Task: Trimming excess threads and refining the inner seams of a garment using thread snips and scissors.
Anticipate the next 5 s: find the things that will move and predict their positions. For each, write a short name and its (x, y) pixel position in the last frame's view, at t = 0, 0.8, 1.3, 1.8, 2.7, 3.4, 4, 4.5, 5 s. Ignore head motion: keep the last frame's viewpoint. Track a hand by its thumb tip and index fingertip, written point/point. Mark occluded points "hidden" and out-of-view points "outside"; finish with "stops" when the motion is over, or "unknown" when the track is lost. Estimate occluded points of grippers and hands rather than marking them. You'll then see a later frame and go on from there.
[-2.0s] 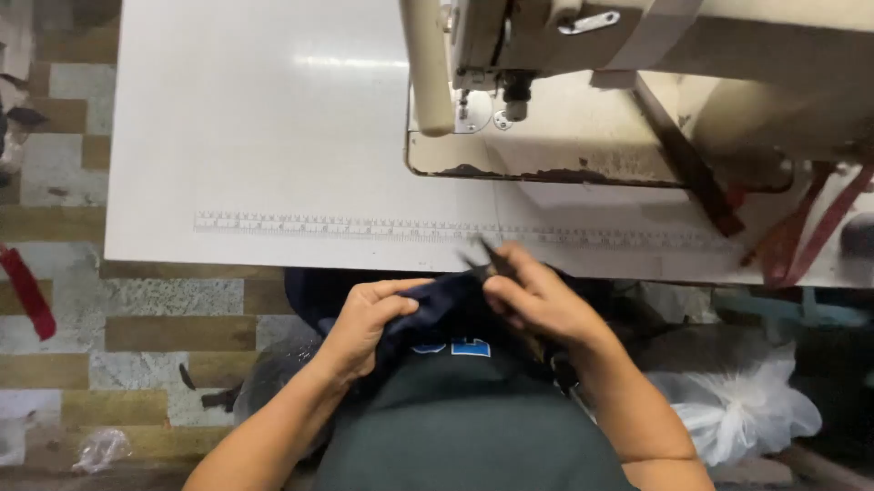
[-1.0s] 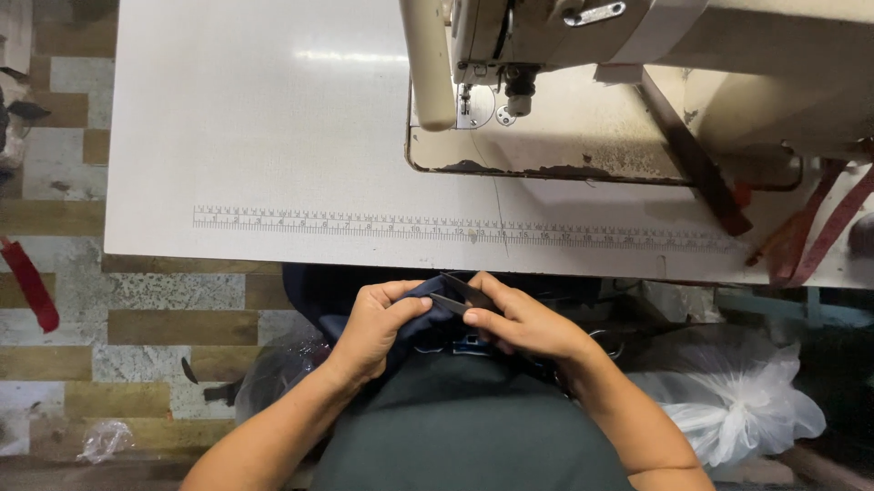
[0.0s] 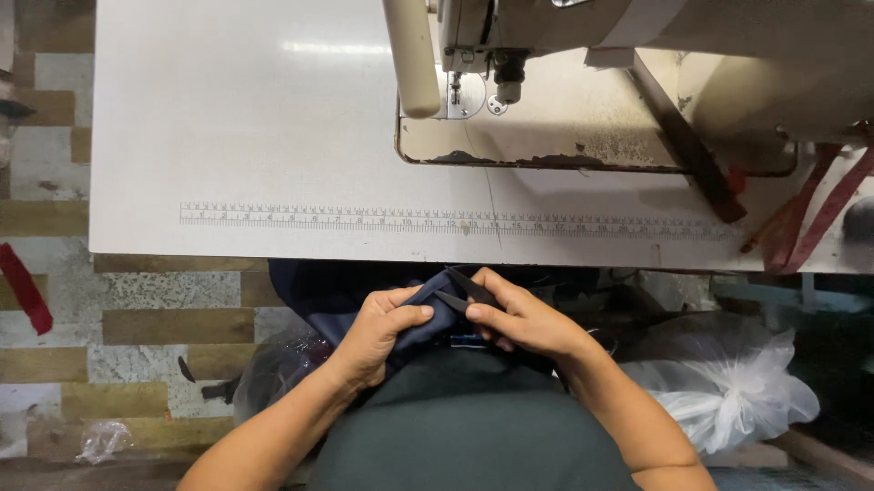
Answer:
navy blue garment: (417, 303) (420, 305) (417, 302) (420, 307) (422, 303) (423, 308) (430, 296) (437, 298) (438, 306)
black tailor's scissors: (481, 299) (483, 306) (481, 308) (486, 304) (490, 305) (497, 305) (501, 304) (506, 312) (503, 321)
left hand: (436, 312)/(446, 286) (451, 318)/(456, 298) (430, 317)/(439, 299) (446, 317)/(452, 289) (439, 319)/(444, 297) (441, 329)/(452, 297) (456, 312)/(461, 300) (465, 318)/(464, 295) (464, 326)/(461, 301)
right hand: (467, 309)/(467, 308) (469, 317)/(469, 315) (465, 323)/(467, 317) (471, 314)/(471, 310) (476, 315)/(474, 311) (482, 314)/(478, 310) (486, 316)/(485, 308) (493, 326)/(492, 320) (488, 333)/(487, 329)

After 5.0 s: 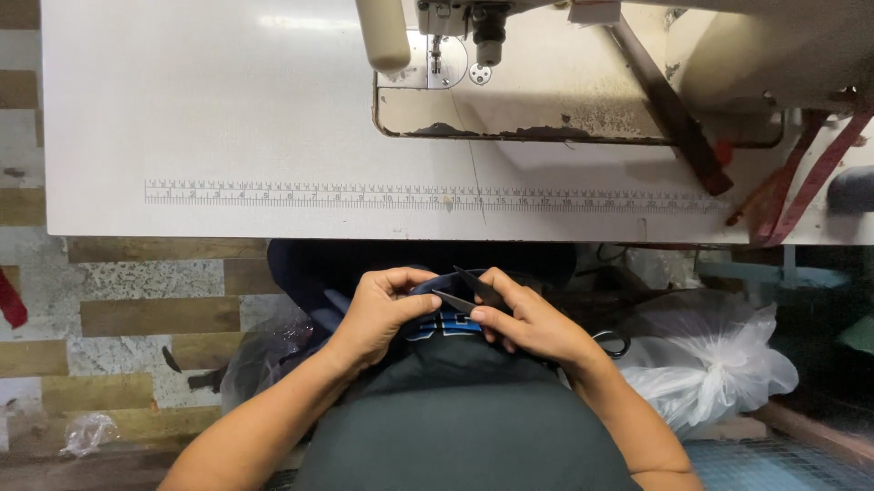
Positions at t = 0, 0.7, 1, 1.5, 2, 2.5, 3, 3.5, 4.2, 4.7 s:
navy blue garment: (421, 284) (424, 290) (424, 295) (425, 291) (442, 280) (494, 282) (415, 231) (424, 238) (441, 228) (447, 227)
black tailor's scissors: (488, 297) (484, 297) (491, 298) (492, 299) (546, 295) (783, 326) (431, 253) (444, 288) (453, 282) (458, 276)
left hand: (447, 303)/(445, 278) (451, 312)/(453, 286) (443, 318)/(448, 292) (427, 303)/(445, 280) (426, 288)/(435, 277) (387, 299)/(394, 298) (379, 289)/(384, 281) (412, 299)/(399, 278) (409, 304)/(406, 282) (414, 289)/(412, 278)
right hand: (472, 311)/(472, 306) (467, 310)/(468, 305) (478, 310)/(477, 310) (477, 310)/(477, 306) (510, 313)/(529, 268) (720, 300)/(730, 292) (434, 261)/(421, 238) (431, 302)/(434, 290) (438, 293)/(440, 285) (443, 286)/(445, 277)

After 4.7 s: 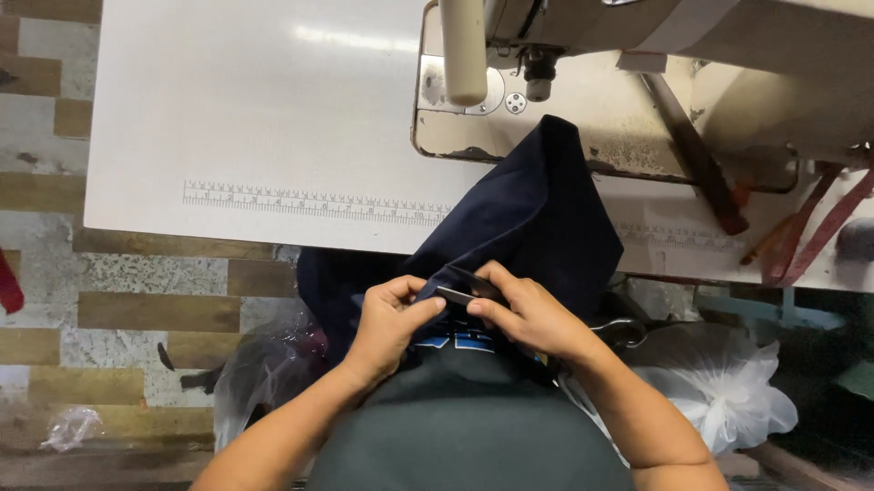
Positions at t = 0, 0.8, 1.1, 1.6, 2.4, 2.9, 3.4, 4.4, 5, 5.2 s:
navy blue garment: (478, 245) (482, 250) (484, 251) (482, 251) (485, 251) (469, 267) (444, 262) (448, 260) (448, 285) (451, 269)
black tailor's scissors: (486, 295) (483, 306) (494, 298) (490, 298) (493, 296) (497, 286) (478, 279) (478, 279) (493, 265) (492, 279)
left hand: (442, 304)/(440, 293) (439, 308)/(438, 282) (439, 308)/(433, 293) (438, 307)/(434, 291) (435, 309)/(440, 288) (433, 293)/(434, 284) (416, 275)/(422, 269) (429, 294)/(431, 269) (422, 286)/(428, 270) (432, 280)/(433, 269)
right hand: (471, 303)/(472, 294) (466, 319)/(467, 307) (477, 312)/(481, 299) (474, 312)/(476, 299) (476, 306)/(476, 297) (490, 303)/(492, 280) (464, 294)/(464, 278) (461, 289)/(463, 282) (478, 275)/(478, 270) (476, 295)/(476, 280)

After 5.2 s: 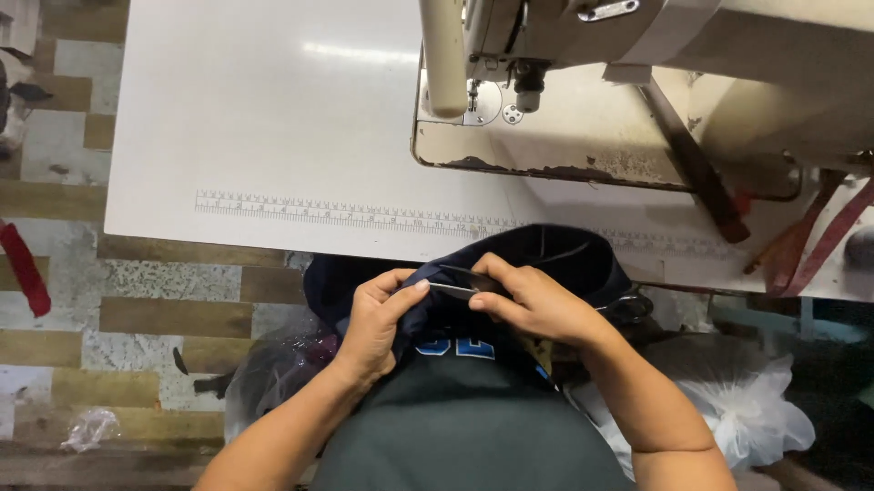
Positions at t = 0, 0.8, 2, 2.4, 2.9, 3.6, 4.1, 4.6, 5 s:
navy blue garment: (448, 276) (440, 297) (449, 279) (448, 294) (445, 286) (436, 276) stops
black tailor's scissors: (488, 286) (487, 270) (487, 292) (506, 258) (498, 269) (485, 287) stops
left hand: (429, 286)/(431, 275) (435, 312)/(442, 289) (435, 292)/(438, 279) (430, 310)/(434, 287) (436, 288)/(439, 283) (428, 279)/(432, 276) (425, 278)/(429, 278) (432, 285)/(427, 276) (442, 302)/(442, 280)
right hand: (472, 302)/(473, 287) (476, 277)/(476, 275) (475, 302)/(472, 296) (501, 264)/(493, 268) (486, 280)/(486, 274) (471, 299)/(470, 286) (472, 303)/(478, 283) (470, 301)/(475, 281) (464, 300)/(467, 288)

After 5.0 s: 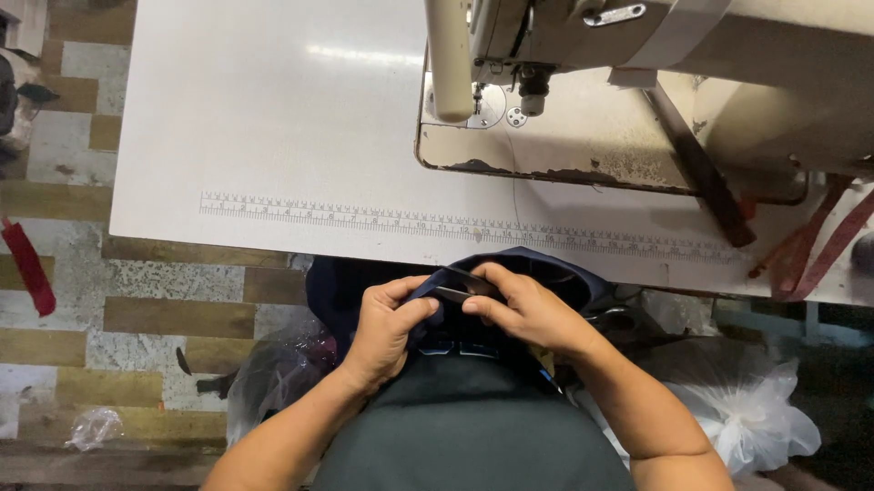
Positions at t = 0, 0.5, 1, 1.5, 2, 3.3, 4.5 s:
navy blue garment: (437, 284) (441, 277) (445, 290) (442, 283) (443, 282) (450, 289) (452, 297)
black tailor's scissors: (482, 291) (493, 284) (496, 279) (498, 290) (496, 287) (499, 287) (502, 302)
left hand: (444, 304)/(444, 281) (440, 298)/(447, 277) (437, 301)/(444, 277) (436, 272)/(444, 265) (456, 292)/(455, 278) (455, 301)/(459, 272) (466, 307)/(473, 286)
right hand: (465, 302)/(469, 290) (477, 295)/(476, 284) (485, 290)/(481, 282) (486, 302)/(484, 290) (482, 298)/(484, 287) (484, 299)/(483, 294) (489, 313)/(488, 306)

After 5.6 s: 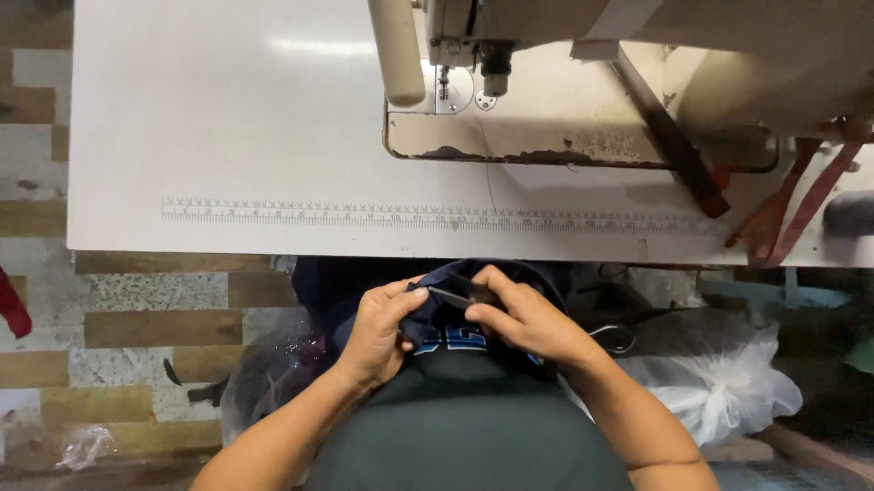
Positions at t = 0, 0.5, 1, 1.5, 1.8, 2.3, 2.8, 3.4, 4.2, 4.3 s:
navy blue garment: (432, 303) (425, 306) (439, 292) (424, 294) (418, 299) (404, 296) (409, 293) stops
black tailor's scissors: (481, 296) (482, 294) (498, 265) (472, 268) (473, 267) (471, 288) (461, 299) (475, 297) (464, 304) (464, 305)
left hand: (429, 292)/(440, 277) (424, 324)/(440, 287) (425, 296)/(438, 286) (433, 313)/(439, 302) (432, 299)/(438, 290) (418, 290)/(417, 280) (430, 310)/(426, 287) (416, 297)/(419, 285) (433, 317)/(430, 299) (432, 320)/(431, 299)
right hand: (469, 311)/(472, 300) (471, 303)/(467, 298) (487, 273)/(482, 260) (461, 278)/(464, 265) (459, 281)/(462, 263) (463, 302)/(464, 285) (449, 311)/(447, 297) (461, 314)/(462, 304) (453, 320)/(454, 307) (451, 321)/(453, 308)

